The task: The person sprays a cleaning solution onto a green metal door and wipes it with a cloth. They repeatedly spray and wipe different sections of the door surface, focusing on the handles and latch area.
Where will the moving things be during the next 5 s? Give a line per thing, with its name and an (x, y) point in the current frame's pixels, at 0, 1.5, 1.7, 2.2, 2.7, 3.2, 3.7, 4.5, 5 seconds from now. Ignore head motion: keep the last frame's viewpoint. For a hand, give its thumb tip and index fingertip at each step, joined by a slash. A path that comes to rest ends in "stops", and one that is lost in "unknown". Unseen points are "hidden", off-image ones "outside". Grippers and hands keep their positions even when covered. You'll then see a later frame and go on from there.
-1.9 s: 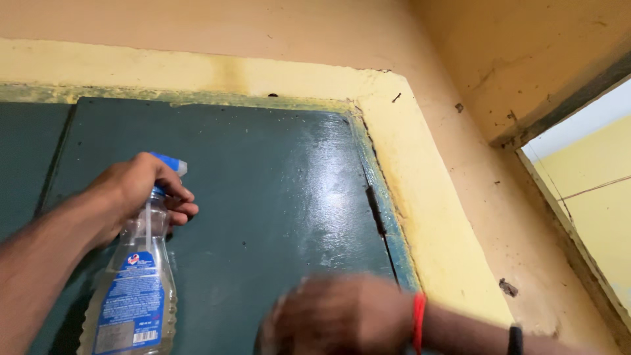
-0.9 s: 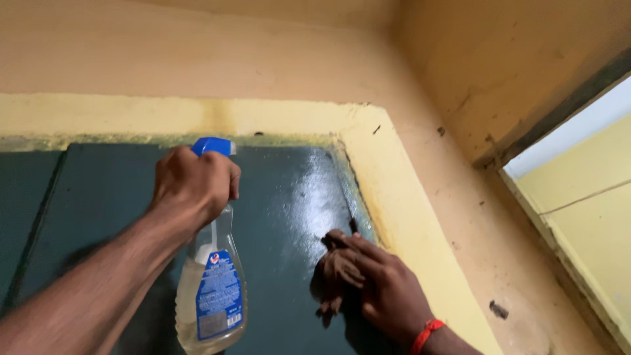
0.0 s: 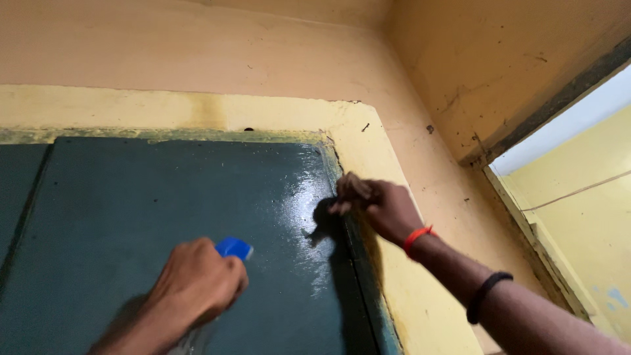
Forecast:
clear spray bottle with blue nozzle: (197, 340) (144, 307) (144, 312) (141, 313) (148, 306) (131, 303) (113, 326) outside hidden
brown wiping cloth: (353, 193) (281, 271) (273, 288) (279, 275) (285, 261) outside outside outside outside
left hand: (226, 290)/(218, 308) (165, 225)/(178, 229) (168, 228)/(181, 231) (174, 233)/(185, 237) (174, 227)/(184, 230) (169, 224)/(176, 231) (157, 229)/(163, 238) outside outside
right hand: (365, 202)/(347, 194) (289, 329)/(288, 304) (306, 324)/(276, 307) outside (306, 276)/(286, 272) outside outside outside outside

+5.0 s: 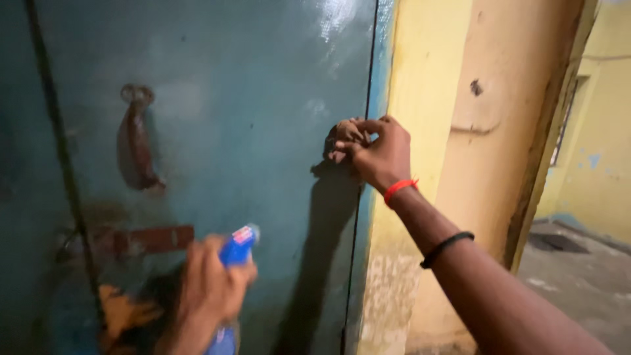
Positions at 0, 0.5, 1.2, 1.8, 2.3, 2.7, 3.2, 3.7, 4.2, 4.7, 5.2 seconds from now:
clear spray bottle with blue nozzle: (226, 320) (234, 249) (203, 230) (206, 226) (203, 229) (209, 232) (207, 232) (209, 231) (189, 231) (298, 251) (293, 265)
brown wiping cloth: (345, 141) (344, 141) (352, 115) (271, 266) (268, 288) (315, 160) (333, 166) (323, 281) (337, 271) (353, 175) (349, 220)
left hand: (247, 259)/(230, 237) (249, 238)/(245, 244) (213, 181)/(221, 183) (216, 176)/(220, 179) (214, 175)/(223, 179) (213, 179)/(224, 182) (217, 182)/(226, 185) (213, 179)/(224, 179) (198, 176)/(204, 173) (296, 200)/(302, 200) (290, 226)/(295, 220)
right hand: (345, 143)/(354, 127) (348, 140)/(353, 126) (355, 116)/(351, 96) (279, 273)/(271, 267) (269, 302)/(251, 286) (322, 176)/(317, 157) (348, 181)/(337, 166) (330, 286)/(325, 272) (346, 275)/(345, 265) (361, 182)/(365, 167) (356, 217)/(365, 221)

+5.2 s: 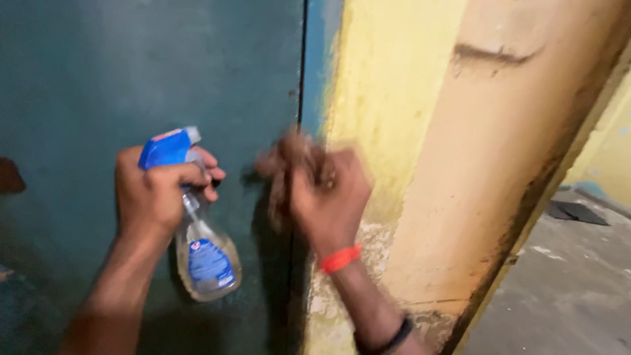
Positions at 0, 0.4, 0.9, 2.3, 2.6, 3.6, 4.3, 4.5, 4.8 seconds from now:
clear spray bottle with blue nozzle: (197, 225) (199, 222) (182, 240) outside outside outside outside outside outside
brown wiping cloth: (293, 168) (301, 206) (305, 138) (25, 254) outside outside outside outside outside
left hand: (195, 170)/(208, 162) (197, 172)/(210, 166) (195, 179)/(207, 181) outside outside outside outside outside outside
right hand: (303, 165)/(316, 171) (305, 213)/(315, 204) (320, 147)/(327, 131) (49, 253)/(49, 231) outside outside outside outside outside

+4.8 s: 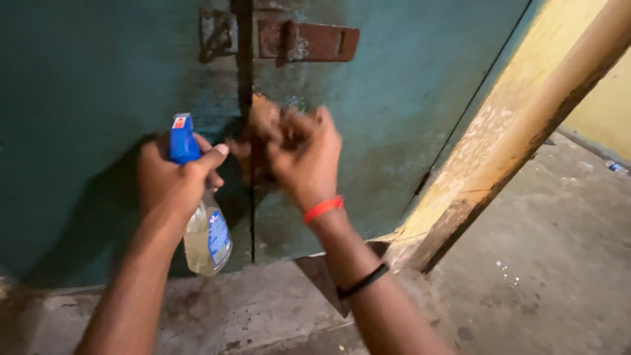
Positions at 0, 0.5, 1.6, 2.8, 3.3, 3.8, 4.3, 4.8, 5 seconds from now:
clear spray bottle with blue nozzle: (202, 204) (194, 205) (180, 206) (179, 186) (222, 162) (269, 89) outside outside outside
brown wiping cloth: (268, 130) (289, 83) (250, 186) (284, 106) (330, 111) (369, 133) outside outside outside
left hand: (224, 149)/(212, 155) (213, 146)/(201, 154) (196, 150)/(183, 155) (197, 128)/(184, 133) (235, 114)/(219, 113) (294, 102)/(280, 76) outside outside outside
right hand: (277, 139)/(282, 119) (303, 94)/(317, 85) (256, 213)/(247, 188) (249, 159)/(269, 107) (325, 135)/(326, 116) (366, 135)/(357, 119) outside outside outside

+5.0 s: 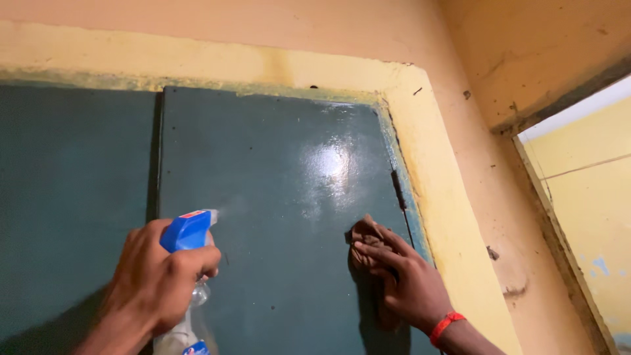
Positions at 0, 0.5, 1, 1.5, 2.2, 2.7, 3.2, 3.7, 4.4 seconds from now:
clear spray bottle with blue nozzle: (187, 320) (229, 256) (273, 238) (269, 238) (268, 240) (263, 241) (255, 242) (255, 243) outside
brown wiping cloth: (369, 247) (367, 242) (353, 174) (369, 140) (335, 158) (350, 164) (358, 144) (336, 201) (181, 198)
left hand: (215, 267)/(194, 279) (234, 187)/(232, 201) (278, 180)/(279, 187) (275, 181)/(279, 187) (276, 182)/(280, 186) (274, 178)/(275, 185) (274, 175)/(274, 183) (275, 180)/(275, 187) (23, 164)/(27, 180)
right hand: (387, 273)/(355, 245) (386, 260)/(354, 241) (364, 215)/(346, 158) (374, 152)/(374, 149) (345, 171)/(339, 157) (358, 180)/(359, 170) (361, 159)/(359, 149) (359, 209)/(337, 198) (191, 217)/(198, 200)

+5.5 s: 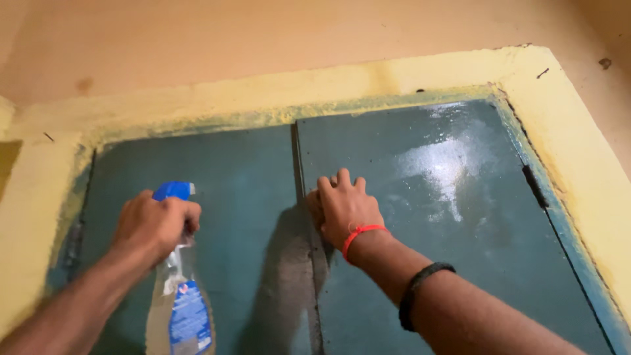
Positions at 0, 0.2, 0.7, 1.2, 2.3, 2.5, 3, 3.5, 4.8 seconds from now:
clear spray bottle with blue nozzle: (179, 281) (181, 268) (131, 274) (114, 288) (151, 307) (142, 308) (145, 306) (148, 303) (149, 308)
brown wiping cloth: (317, 207) (317, 208) (334, 207) (335, 209) (202, 229) (175, 288) (183, 321) (205, 209) (230, 252)
left hand: (192, 218)/(187, 234) (188, 203)/(190, 214) (140, 212)/(136, 224) (109, 228)/(118, 235) (149, 246)/(162, 246) stops
right hand: (327, 220)/(326, 192) (325, 222)/(323, 190) (336, 227)/(340, 185) (338, 226)/(342, 186) (220, 251)/(195, 235) (201, 292)/(171, 291) (218, 340)/(179, 339) (221, 227)/(199, 206) (250, 274)/(235, 263)

